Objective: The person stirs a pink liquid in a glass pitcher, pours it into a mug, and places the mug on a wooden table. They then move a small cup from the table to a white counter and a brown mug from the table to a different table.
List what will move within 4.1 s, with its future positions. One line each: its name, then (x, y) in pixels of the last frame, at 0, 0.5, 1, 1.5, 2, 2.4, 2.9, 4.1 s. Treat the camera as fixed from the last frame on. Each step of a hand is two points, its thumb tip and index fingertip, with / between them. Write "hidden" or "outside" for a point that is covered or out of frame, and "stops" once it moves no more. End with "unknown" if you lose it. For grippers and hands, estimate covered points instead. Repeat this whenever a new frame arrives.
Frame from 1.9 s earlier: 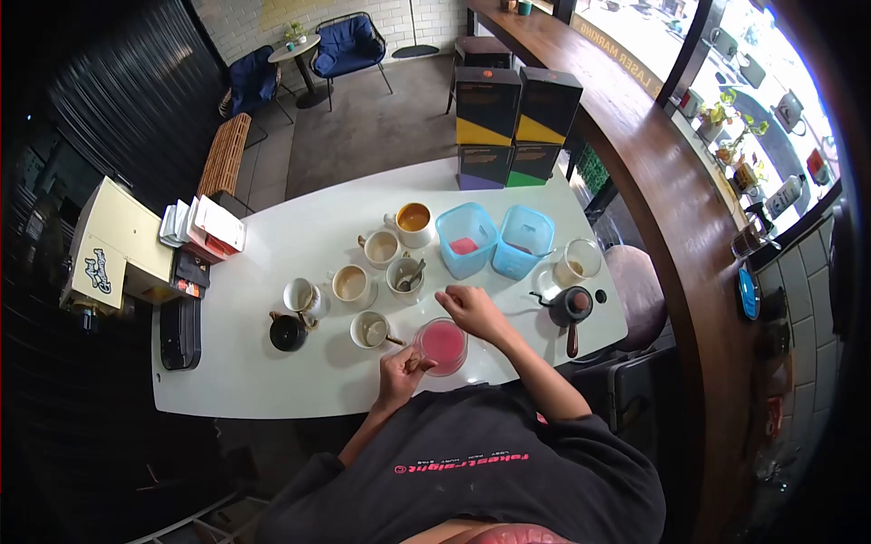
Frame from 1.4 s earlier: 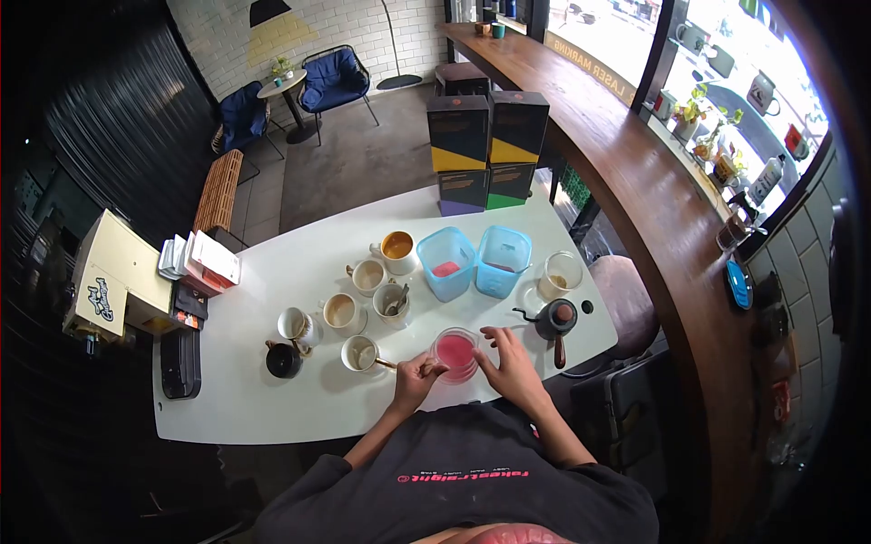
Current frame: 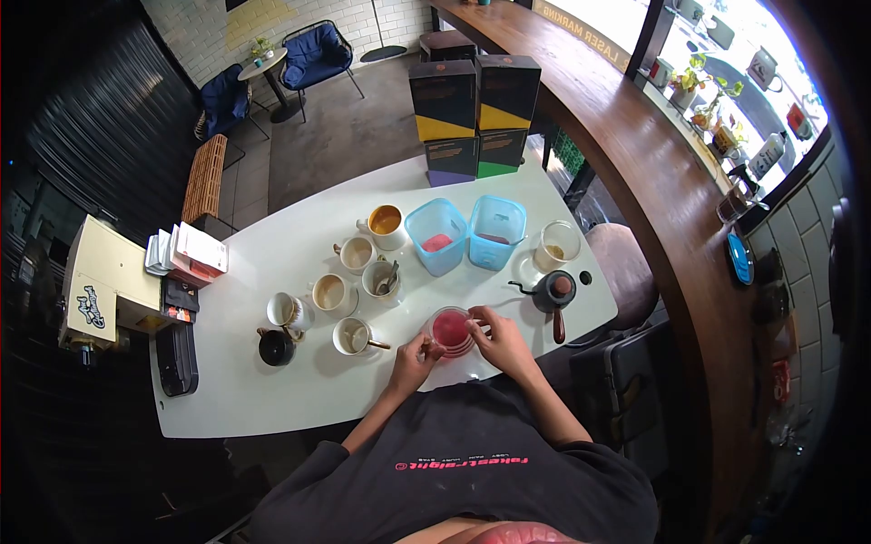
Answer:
left hand: (447, 346)/(431, 345) (447, 351)/(434, 345) (450, 352)/(438, 348) (452, 362)/(446, 346) (388, 359)/(378, 355) (374, 370)/(331, 350) (380, 355)/(337, 338) (384, 357)/(352, 340)
right hand: (468, 320)/(472, 310) (466, 318)/(469, 309) (460, 313)/(465, 304) (452, 310)/(456, 300) (476, 356)/(480, 353) (460, 364)/(453, 357) (454, 358)/(443, 353) (473, 348)/(475, 347)

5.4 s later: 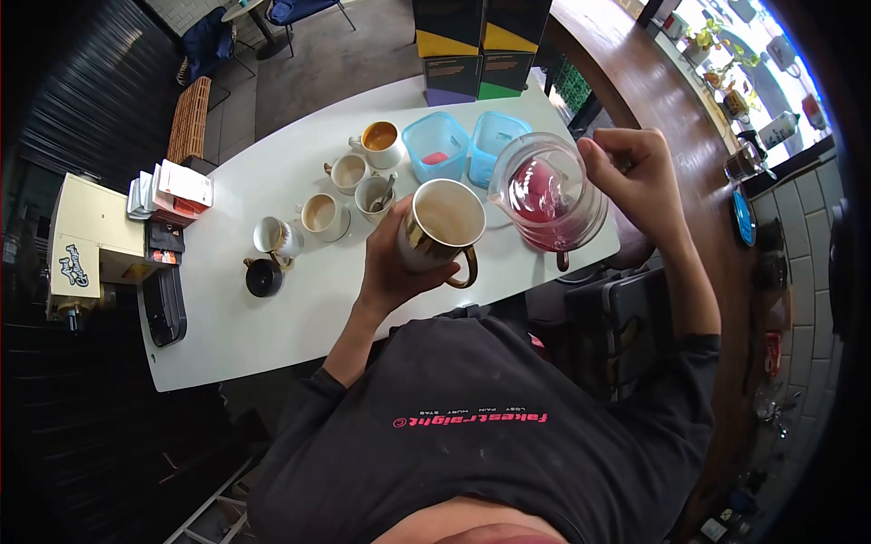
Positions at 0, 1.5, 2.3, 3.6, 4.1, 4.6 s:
clear glass pitcher: (550, 194) (528, 198) (512, 180) (496, 144) (490, 138) (480, 171)
white mug with gold handle and gold trim: (441, 226) (455, 245) (454, 233) (457, 238) (456, 240) (432, 252)
left hand: (456, 265)/(424, 196) (472, 292)/(446, 202) (471, 283)/(441, 196) (466, 284)/(441, 201) (470, 290)/(438, 199) (466, 291)/(430, 202)
right hand: (580, 142)/(609, 171) (535, 169)/(590, 175) (531, 143)/(578, 149) (520, 173)/(555, 169) (497, 212)/(531, 204) (500, 262)/(529, 266)

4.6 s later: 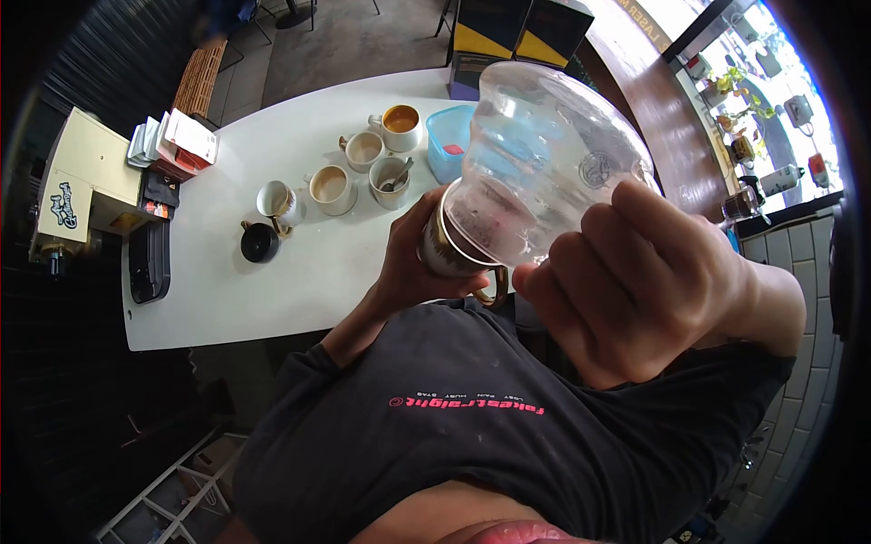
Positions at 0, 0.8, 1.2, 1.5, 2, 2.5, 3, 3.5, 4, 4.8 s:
clear glass pitcher: (544, 163) (552, 163) (555, 178) (578, 168) (519, 236) (472, 241) (463, 242) stops
white mug with gold handle and gold trim: (459, 235) (463, 244) (465, 239) (461, 239) (352, 186) (262, 116) (262, 123) (267, 132) stops
left hand: (486, 277)/(465, 186) (491, 284)/(462, 189) (488, 286)/(464, 194) (484, 271)/(449, 189) (391, 215)/(344, 160) (283, 125)/(253, 104) (278, 131)/(260, 114) (284, 139)/(264, 126) stops
right hand: (557, 245)/(584, 251) (554, 245)/(583, 246) (575, 250)/(613, 265) (619, 182)/(654, 206) (556, 217)/(558, 241) (501, 226)/(514, 249) (490, 228)/(499, 248) stops

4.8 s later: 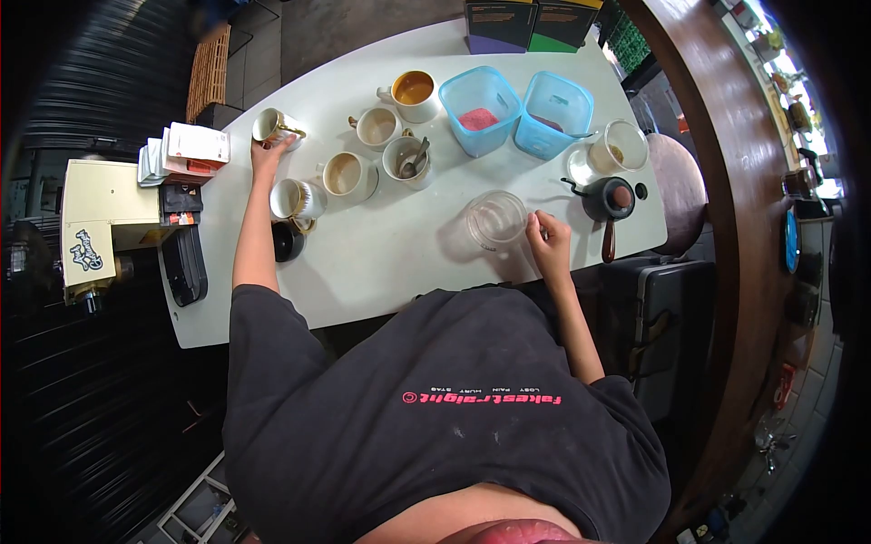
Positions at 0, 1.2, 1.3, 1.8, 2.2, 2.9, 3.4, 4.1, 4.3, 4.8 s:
left hand: (294, 133)/(271, 122) (346, 260)/(348, 282) (348, 257)/(347, 281) (345, 262)/(345, 281) (346, 261)/(345, 280) (402, 361)/(395, 381) (359, 443)/(365, 457) (288, 481)/(296, 486) (276, 476)/(284, 481) (223, 445)/(228, 450)
right hand: (529, 213)/(537, 227) (512, 255)/(525, 266) (497, 263)/(514, 274) (483, 278)/(506, 292) (494, 281)/(522, 297) (537, 348)/(549, 350) (438, 400)/(456, 399) (271, 468)/(272, 466) (262, 463)/(262, 459) (204, 430)/(203, 425)

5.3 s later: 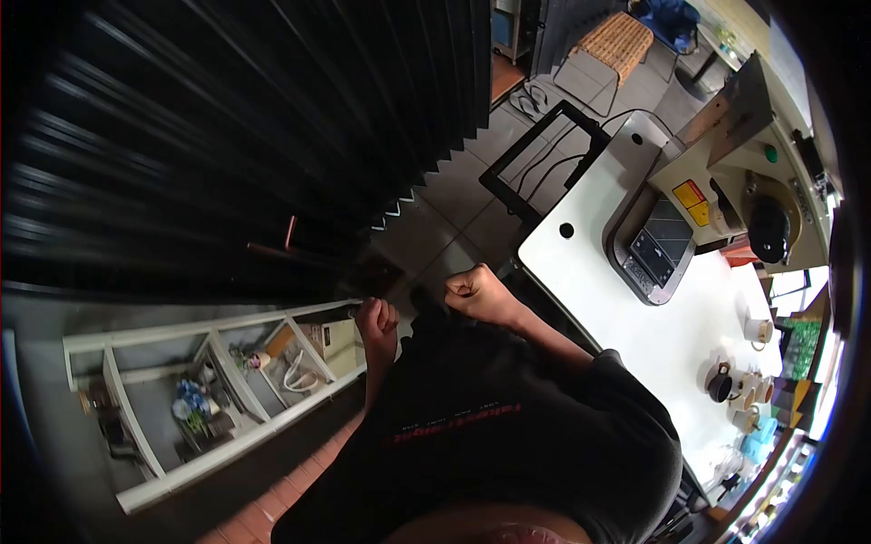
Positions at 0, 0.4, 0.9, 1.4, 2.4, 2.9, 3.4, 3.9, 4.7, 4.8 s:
left hand: (378, 298)/(375, 317) (348, 180)/(341, 193) (368, 113)/(361, 120) (445, 39)/(441, 44) (606, 17)/(601, 16) (654, 41)/(649, 39) (717, 82)/(712, 78) (760, 141)/(756, 136) (793, 230)/(791, 227) (797, 245)/(795, 241)
right hand: (449, 293)/(470, 291) (397, 190)/(416, 191) (410, 130)/(419, 138) (476, 67)/(486, 78) (620, 31)/(619, 40) (667, 63)/(659, 66) (721, 108)/(714, 110) (756, 159)/(750, 154) (778, 251)/(775, 263) (778, 271)/(773, 286)

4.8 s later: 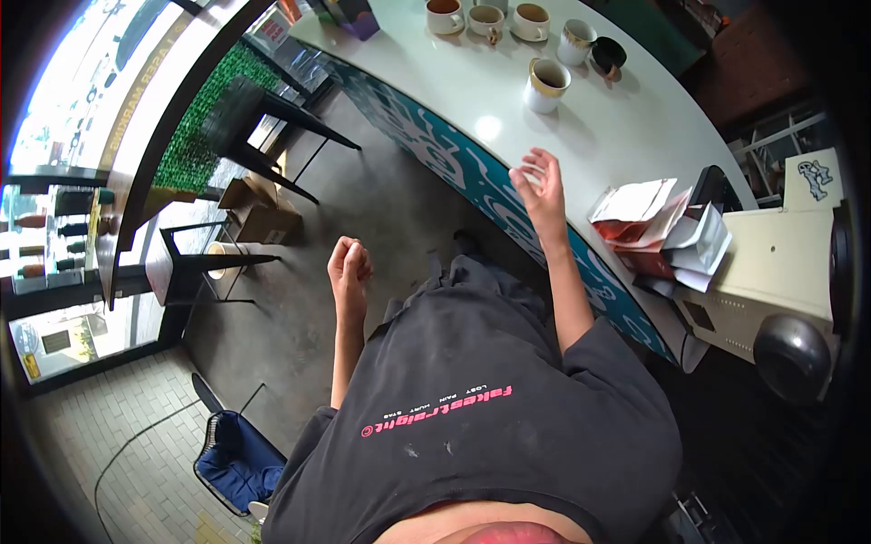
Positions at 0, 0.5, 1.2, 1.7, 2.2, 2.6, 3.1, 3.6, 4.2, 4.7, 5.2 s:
white mug with gold handle and gold trim: (546, 86) (545, 86) (549, 88) (513, 91) (346, 145) (213, 275) (173, 335) (128, 304) (102, 274) (93, 258) (94, 251)
left hand: (356, 239)/(358, 250) (364, 153)/(364, 165) (350, 139)/(349, 152) (330, 178)/(333, 189) (268, 259)/(274, 267) (230, 375)/(237, 381) (222, 420)/(228, 424) (170, 385)/(173, 388) (129, 337)/(132, 340) (109, 319)/(111, 322) (108, 313)/(110, 316)
right hand: (512, 169)/(531, 146) (525, 97)/(568, 85) (523, 84)/(557, 77) (483, 94)/(512, 72) (323, 175)/(325, 127) (208, 306)/(192, 276) (176, 360)/(159, 339) (129, 323)/(117, 304) (102, 292)/(93, 275) (91, 274)/(87, 258) (92, 267)/(88, 250)

